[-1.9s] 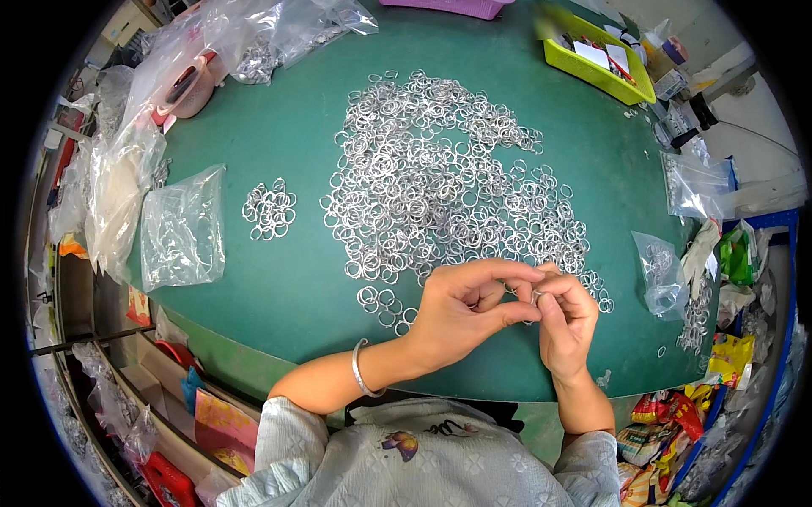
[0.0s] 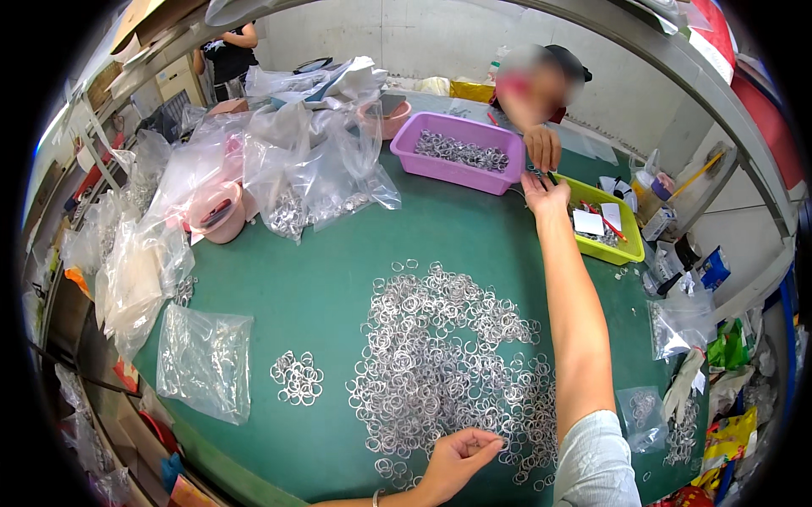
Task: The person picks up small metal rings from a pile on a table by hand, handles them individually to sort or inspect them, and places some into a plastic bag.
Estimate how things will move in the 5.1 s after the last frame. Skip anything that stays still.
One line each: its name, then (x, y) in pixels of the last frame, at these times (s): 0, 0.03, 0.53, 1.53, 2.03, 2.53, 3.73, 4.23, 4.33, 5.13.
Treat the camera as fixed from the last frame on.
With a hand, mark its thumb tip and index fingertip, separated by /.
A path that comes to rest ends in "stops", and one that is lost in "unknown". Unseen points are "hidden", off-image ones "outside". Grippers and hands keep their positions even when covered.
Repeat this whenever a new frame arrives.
small silver metal ring: (502, 444) (502, 443) (501, 443) (527, 466) hidden hidden hidden outside hidden hidden
small silver metal ring: hidden hidden hidden hidden hidden (642, 435) hidden outside outside outside
left hand: (494, 447)/(496, 442) (493, 447)/(495, 441) (494, 446)/(496, 440) (542, 472)/(541, 461) (529, 487)/(533, 480) (519, 484)/(524, 477) (515, 491)/(520, 486) outside outside outside
right hand: (562, 178)/(541, 172) (562, 180)/(542, 170) (557, 178)/(545, 165) (557, 464)/(543, 468) (618, 457)/(618, 443) (651, 434)/(646, 422) (646, 422)/(650, 405) outside outside outside

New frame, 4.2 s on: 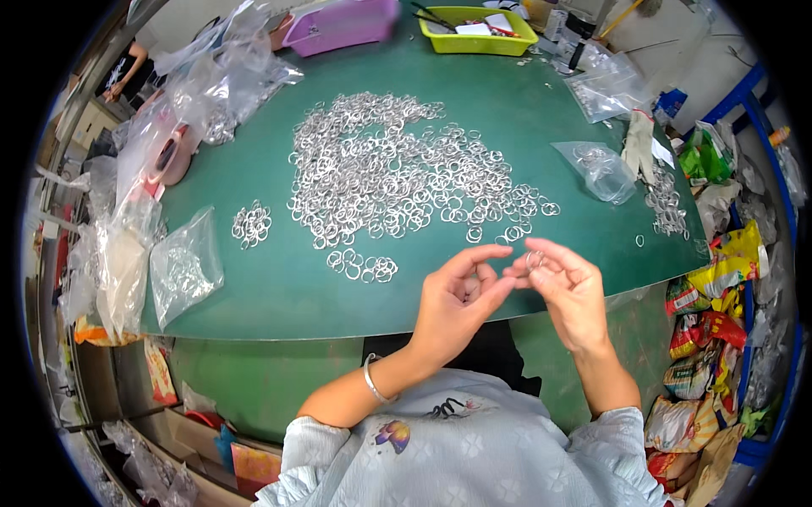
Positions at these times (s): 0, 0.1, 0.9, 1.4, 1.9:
small silver metal ring: (534, 260) (520, 271) (515, 303) (509, 307) (498, 293)
left hand: (508, 283)/(510, 254) (511, 289)/(511, 260) (506, 327)/(506, 306) (496, 321)/(495, 308) (477, 297)/(489, 297)
right hand: (536, 272)/(527, 241) (524, 285)/(515, 254) (508, 292)/(511, 283) (504, 297)/(506, 287) (502, 296)/(506, 286)

